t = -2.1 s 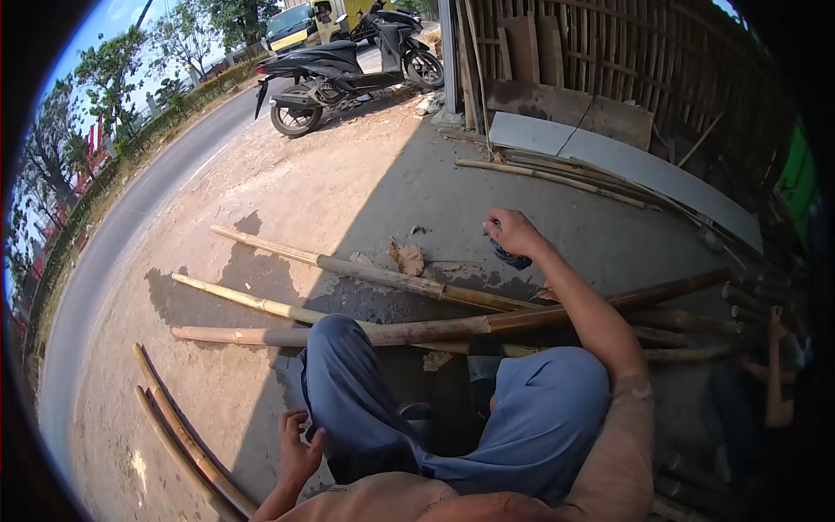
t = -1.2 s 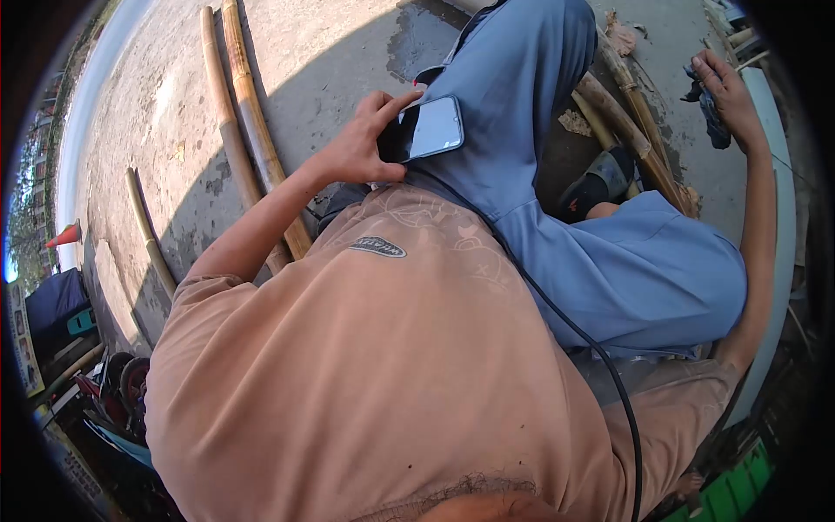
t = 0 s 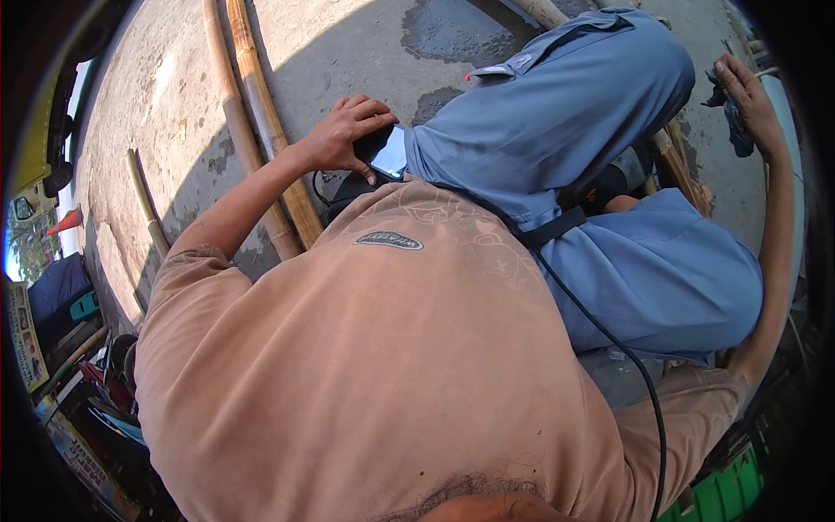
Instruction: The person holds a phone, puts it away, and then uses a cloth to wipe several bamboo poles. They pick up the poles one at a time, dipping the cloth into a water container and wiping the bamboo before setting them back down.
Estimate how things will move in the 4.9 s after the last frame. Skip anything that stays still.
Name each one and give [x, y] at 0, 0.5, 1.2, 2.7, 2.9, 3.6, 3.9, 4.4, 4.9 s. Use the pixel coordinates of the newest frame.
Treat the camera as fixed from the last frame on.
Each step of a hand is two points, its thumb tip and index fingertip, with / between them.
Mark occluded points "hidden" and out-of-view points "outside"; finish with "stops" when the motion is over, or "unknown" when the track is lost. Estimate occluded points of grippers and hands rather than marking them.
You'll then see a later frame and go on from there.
black smartphone: [382, 150] [333, 114] [326, 104] [336, 103] [340, 103] [376, 151] [392, 146] [395, 143] [399, 152]
blue cloth: [733, 117] [735, 119] [735, 121] [737, 125] [737, 125] [742, 135] [740, 130] [732, 105] [730, 103]
left hand: [368, 180]/[393, 116] [349, 128]/[331, 111] [352, 115]/[308, 102] [355, 118]/[320, 101] [357, 118]/[321, 100] [349, 168]/[406, 134] [380, 171]/[414, 115] [395, 175]/[396, 128] [402, 161]/[416, 128]
right hand: [718, 65]/[719, 74] [715, 65]/[714, 71] [720, 71]/[717, 68] [726, 75]/[722, 67] [724, 75]/[721, 68] [730, 86]/[731, 73] [728, 80]/[728, 68] [711, 56]/[708, 52] [706, 48]/[707, 52]

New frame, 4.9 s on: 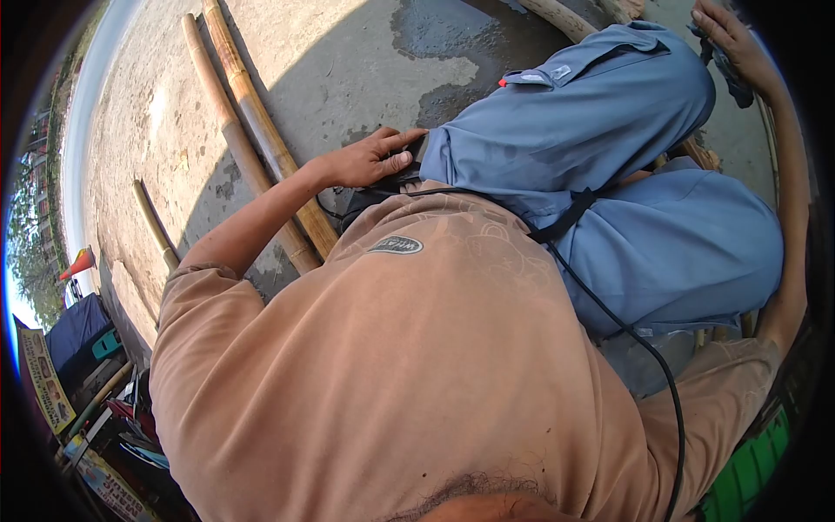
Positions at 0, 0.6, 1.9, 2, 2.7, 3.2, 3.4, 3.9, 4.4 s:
black smartphone: [408, 157] [417, 158] [408, 151] [408, 149] [408, 158] [416, 165] [408, 164] [417, 164] [407, 179]
blue cloth: [728, 69] [732, 79] [738, 97] [737, 94] [731, 78] [729, 76] [727, 73] [730, 79] [732, 80]
left hand: [415, 166]/[423, 129] [452, 136]/[440, 135] [422, 122]/[424, 128] [414, 126]/[416, 130] [438, 121]/[426, 130] [434, 131]/[431, 131] [416, 130]/[421, 141] [444, 139]/[447, 147] [423, 154]/[422, 165]
right hand: [697, 17]/[698, 21] [703, 26]/[701, 25] [707, 38]/[707, 33] [706, 35]/[706, 33] [695, 21]/[695, 19] stops

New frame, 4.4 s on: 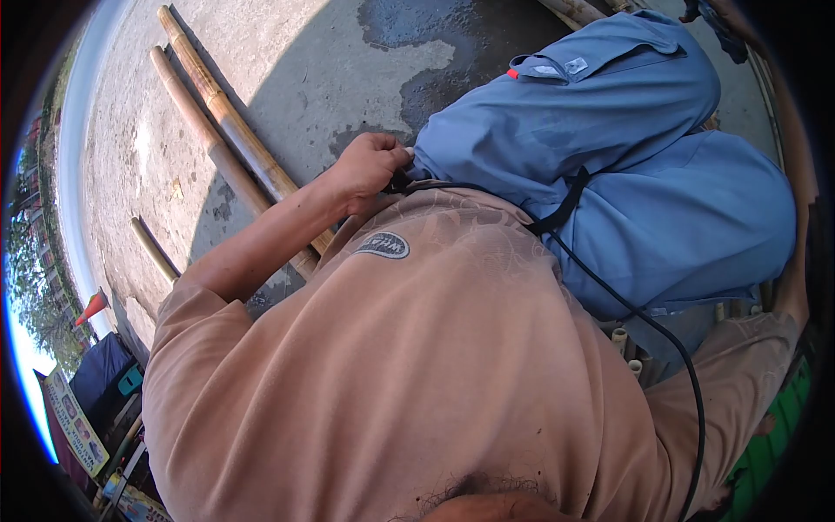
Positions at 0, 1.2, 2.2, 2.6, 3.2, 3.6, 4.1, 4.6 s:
blue cloth: [724, 35] [729, 34] [722, 23] [739, 196] [693, 334] [668, 260] [692, 318] [750, 206]
thick brown bamboo pole: [583, 13] [583, 13] [583, 13] [583, 13] [583, 13] [647, 72] [661, 75] [674, 77]

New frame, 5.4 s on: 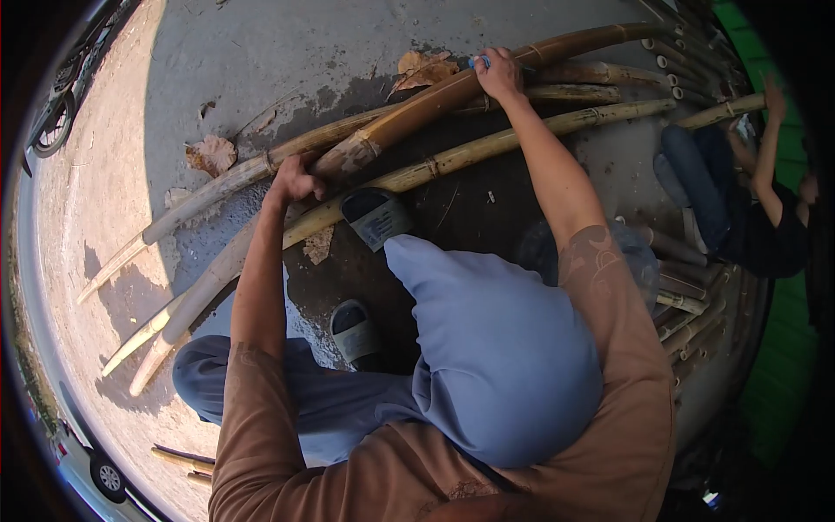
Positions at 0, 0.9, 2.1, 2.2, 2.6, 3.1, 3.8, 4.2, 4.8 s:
blue cloth: [480, 63] [359, 146] [503, 61] [504, 60] [374, 119] [484, 65] [485, 62] [345, 140] [353, 142]
thick brown bamboo pole: [352, 153] [346, 174] [343, 168] [341, 170] [339, 162] [331, 178] [327, 179] [333, 172] [330, 170]
left hand: [317, 189]/[322, 159] [322, 197]/[308, 181] [303, 164]/[296, 170] [299, 170]/[292, 177] [304, 162]/[298, 176] [310, 170]/[301, 185] [296, 190]/[286, 194] [307, 165]/[298, 182] [305, 161]/[302, 165]
right hand: [471, 62]/[476, 57] [356, 142]/[360, 132] [500, 56]/[511, 49] [499, 55]/[509, 49] [373, 115]/[381, 104] [472, 64]/[481, 57] [478, 60]/[486, 55] [355, 131]/[358, 120] [358, 139]/[358, 123]

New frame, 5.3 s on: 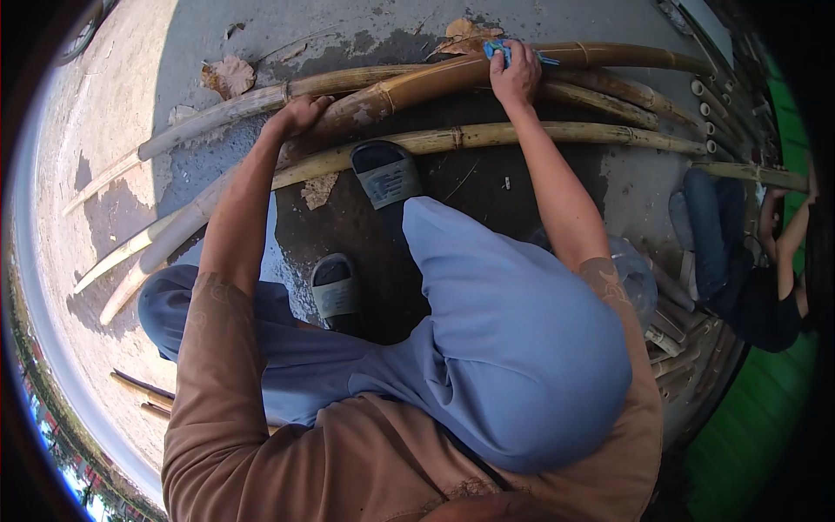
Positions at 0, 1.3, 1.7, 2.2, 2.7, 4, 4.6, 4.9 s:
blue cloth: [500, 52] [462, 59] [522, 57] [419, 79] [380, 98] [405, 92] [373, 106] [514, 59]
thick brown bamboo pole: [363, 107] [365, 111] [374, 109] [369, 110] [357, 111] [364, 104] [344, 120] [352, 114]
left hand: [328, 97]/[319, 102] [340, 147]/[311, 119] [369, 132]/[343, 100] [369, 135]/[342, 103] [364, 126]/[343, 102] [354, 134]/[331, 99] [341, 139]/[324, 106] [338, 139]/[320, 106]
right hand: [497, 50]/[505, 43] [462, 57]/[470, 53] [512, 57]/[517, 52] [426, 78]/[432, 70] [389, 93]/[388, 84] [412, 82]/[415, 69] [370, 85]/[386, 68] [504, 38]/[511, 53]

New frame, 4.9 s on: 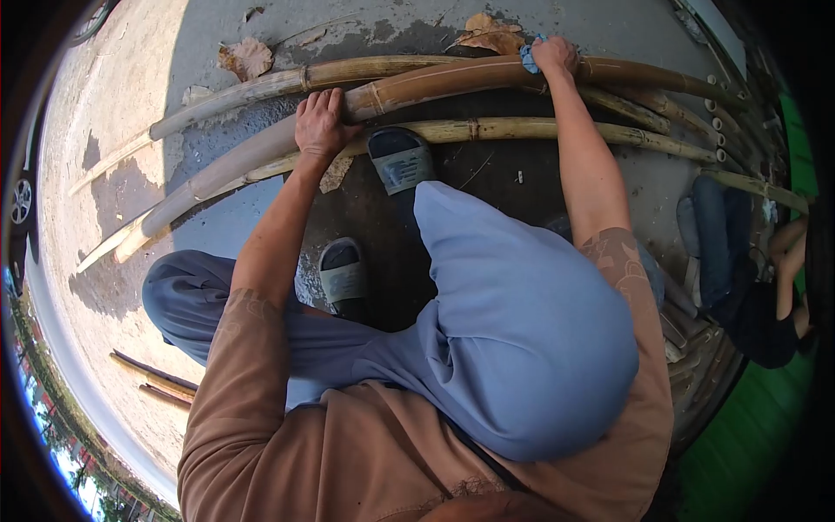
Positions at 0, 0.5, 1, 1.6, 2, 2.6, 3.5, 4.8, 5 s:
blue cloth: [532, 56] [504, 54] [389, 70] [508, 53] [491, 67] [375, 70] [414, 91] [449, 79] [548, 71]
thick brown bamboo pole: [370, 99] [369, 96] [359, 95] [368, 91] [356, 109] [357, 102] [378, 92] [386, 98] [385, 94]
left hand: [355, 124]/[339, 89] [354, 120]/[339, 85] [346, 118]/[337, 83] [340, 119]/[338, 84] [330, 137]/[327, 106] [340, 124]/[338, 96] [363, 113]/[362, 86] [354, 130]/[361, 96] [355, 125]/[359, 95]
right hand: [523, 34]/[529, 50] [511, 36]/[518, 40] [388, 65]/[406, 57] [500, 36]/[511, 22] [487, 50]/[499, 42] [387, 66]/[389, 59] [413, 55]/[419, 50] [457, 74]/[454, 62] [550, 59]/[552, 46]

